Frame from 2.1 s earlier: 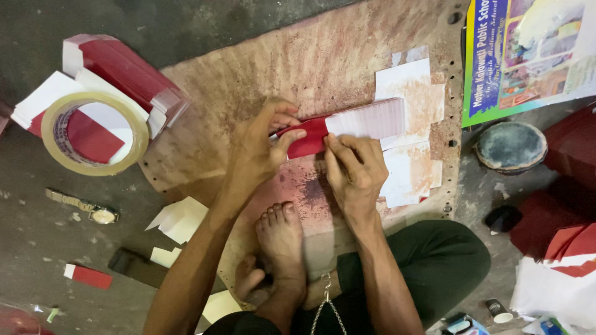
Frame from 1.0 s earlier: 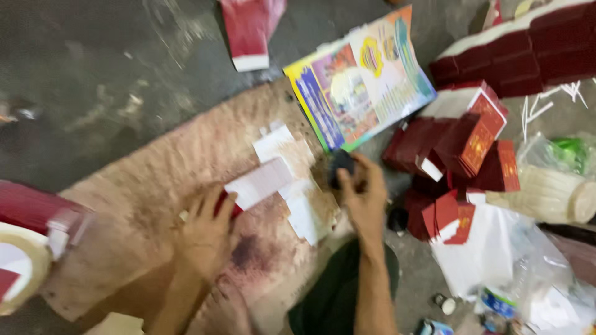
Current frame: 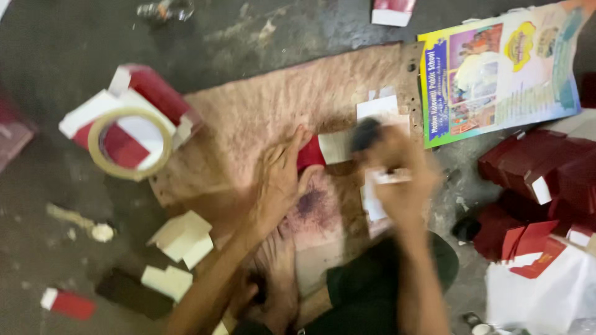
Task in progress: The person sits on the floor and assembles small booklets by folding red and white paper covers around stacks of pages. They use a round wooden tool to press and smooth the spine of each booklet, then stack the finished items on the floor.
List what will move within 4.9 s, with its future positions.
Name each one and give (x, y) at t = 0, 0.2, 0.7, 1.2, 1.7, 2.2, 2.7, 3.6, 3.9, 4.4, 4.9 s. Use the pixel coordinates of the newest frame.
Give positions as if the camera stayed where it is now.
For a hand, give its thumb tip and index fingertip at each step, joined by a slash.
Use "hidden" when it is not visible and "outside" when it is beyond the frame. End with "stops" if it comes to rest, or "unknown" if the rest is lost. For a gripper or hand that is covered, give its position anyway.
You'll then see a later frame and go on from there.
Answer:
round black brush with wooden handle: (374, 141) (384, 148) (353, 121) (396, 114) (424, 96) (339, 135) (375, 110) (358, 113) (383, 130) (358, 108) (352, 148)
stack of red and white paper covers: (326, 149) (326, 138) (324, 129) (327, 123) (327, 126) (328, 126) (324, 123) (318, 119) (320, 123) (318, 129) (326, 128)
left hand: (320, 169)/(298, 130) (312, 163)/(292, 126) (314, 150)/(295, 112) (318, 146)/(305, 111) (311, 145)/(292, 111) (312, 147)/(299, 112) (320, 149)/(303, 115) (311, 142)/(324, 118) (306, 147)/(331, 124) (314, 150)/(329, 122) (310, 146)/(290, 105)
right hand: (377, 157)/(393, 134) (367, 157)/(382, 134) (338, 137)/(355, 110) (388, 134)/(396, 113) (403, 105)/(421, 87) (326, 150)/(340, 125) (367, 138)/(374, 116) (349, 128)/(365, 103) (377, 141)/(380, 112) (349, 115)/(363, 91) (342, 148)/(369, 132)

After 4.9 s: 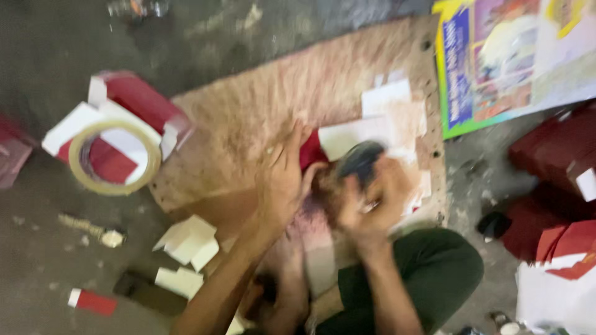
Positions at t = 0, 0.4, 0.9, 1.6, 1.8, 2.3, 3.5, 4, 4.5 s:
round black brush with wooden handle: (365, 170) (498, 117) (507, 115) stops
stack of red and white paper covers: (337, 141) (347, 154) (342, 167) (369, 134) (368, 133) (311, 228) (298, 201) (303, 189) (306, 220)
smaller stack of red and white paper covers: hidden hidden (286, 118) (259, 93) stops
left hand: (320, 160)/(296, 119) (323, 181)/(324, 159) (280, 130)/(275, 105) (341, 137)/(350, 110) (346, 133)/(353, 119) (320, 222)/(315, 195) (290, 233)/(296, 207) (286, 226)/(297, 203) (294, 236)/(304, 221)
right hand: (354, 167)/(384, 153) (473, 144)/(524, 117) (343, 190)/(379, 137) (446, 139)/(466, 119) (414, 159)/(422, 142) (337, 218)/(343, 217) (329, 173)/(327, 159) (326, 191)/(334, 175) (338, 194)/(346, 183)

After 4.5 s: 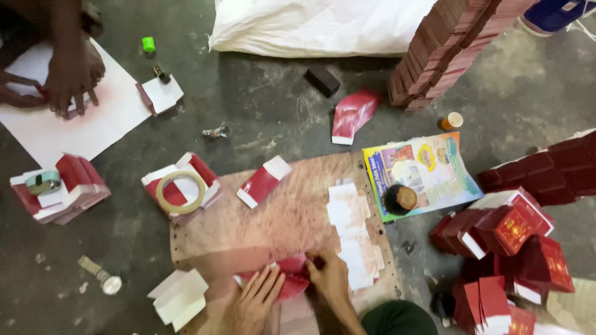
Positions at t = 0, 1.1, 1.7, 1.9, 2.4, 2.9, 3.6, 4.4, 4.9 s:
stack of red and white paper covers: (281, 277) (285, 276) (276, 251) (277, 252) (279, 246) (280, 248) (278, 252) (278, 249) (278, 247)
left hand: (270, 292)/(280, 266) (271, 296)/(283, 267) (270, 276)/(278, 249) (271, 274)/(278, 247) (274, 275)/(279, 250) (271, 272)/(278, 246) (267, 274)/(274, 248) (268, 275)/(274, 249) (267, 279)/(273, 250)
right hand: (308, 256)/(313, 249) (309, 257)/(314, 247) (292, 248)/(298, 232) (292, 247)/(300, 231) (294, 246)/(301, 232) (293, 239)/(301, 228) (298, 239)/(302, 232) (287, 247)/(295, 231) (289, 244)/(296, 232)

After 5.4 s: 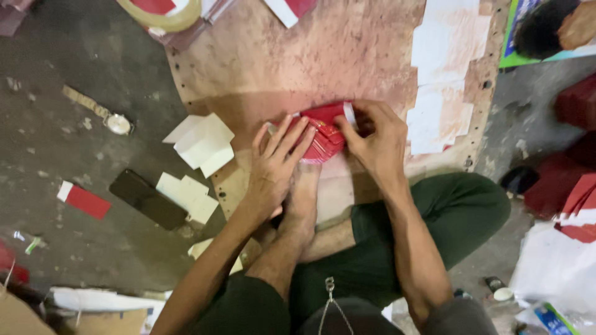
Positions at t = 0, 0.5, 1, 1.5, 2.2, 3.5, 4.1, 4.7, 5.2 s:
left hand: (299, 165)/(311, 132) (296, 166)/(306, 134) (295, 167)/(305, 132) (292, 163)/(304, 129) (292, 167)/(303, 131) (284, 160)/(297, 128) (283, 158)/(295, 126) stops
right hand: (336, 123)/(351, 109) (345, 119)/(351, 109) (344, 123)/(346, 114) (340, 119)/(341, 110) (339, 119)/(339, 108) (314, 135)/(328, 107) (326, 121)/(335, 106) (315, 129)/(325, 110) (309, 135)/(323, 108)

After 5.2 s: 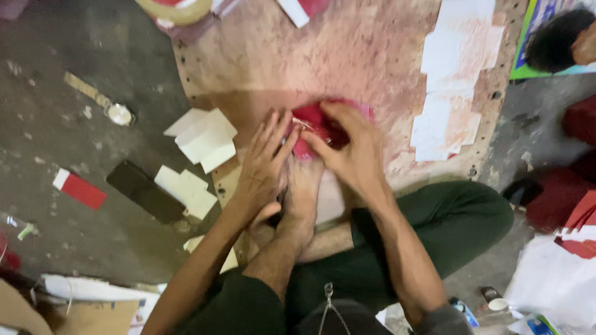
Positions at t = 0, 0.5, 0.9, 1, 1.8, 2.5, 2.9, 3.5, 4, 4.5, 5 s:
stack of red and white paper covers: (320, 126) (320, 124) (317, 125) (318, 122) (319, 121) (322, 119) (312, 120) (313, 123) (337, 111) (343, 105) (348, 137)
left hand: (286, 161)/(297, 129) (286, 160)/(295, 126) (284, 158)/(292, 125) (284, 158)/(293, 126) (282, 156)/(292, 126) (283, 157)/(290, 126) (282, 157)/(289, 129) (280, 156)/(287, 126) (303, 137)/(306, 103) (312, 144)/(319, 111) (335, 182)/(340, 133)
right hand: (314, 137)/(331, 111) (322, 129)/(332, 109) (325, 121)/(337, 95) (312, 136)/(335, 98) (310, 128)/(326, 100) (313, 133)/(322, 121) (315, 120)/(330, 95) (321, 117)/(329, 96) (319, 130)/(327, 105) (323, 147)/(325, 118) (354, 135)/(371, 118)

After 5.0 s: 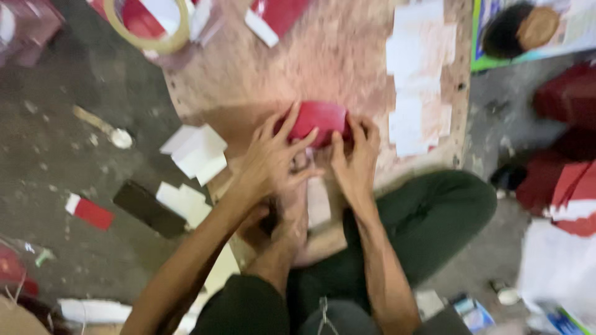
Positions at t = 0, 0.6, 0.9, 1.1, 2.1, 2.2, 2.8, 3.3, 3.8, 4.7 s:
smaller stack of red and white paper covers: (277, 16) (277, 16) outside outside (313, 155) (314, 138) (309, 129) (301, 125) (308, 130) (311, 135)
left hand: (318, 172)/(317, 126) (291, 9)/outside outside outside (293, 154)/(308, 128) (295, 142)/(311, 116) (285, 133)/(294, 114) (285, 151)/(296, 127) (288, 154)/(301, 129) (289, 156)/(299, 128)
right hand: (332, 128)/(346, 112) (371, 118)/(389, 99) (361, 113)/(377, 94) (359, 108)/(370, 92) (313, 150)/(323, 155) (317, 144)/(326, 148) (355, 168)/(350, 135) (319, 124)/(334, 105) (321, 132)/(331, 127) (330, 118)/(337, 111)

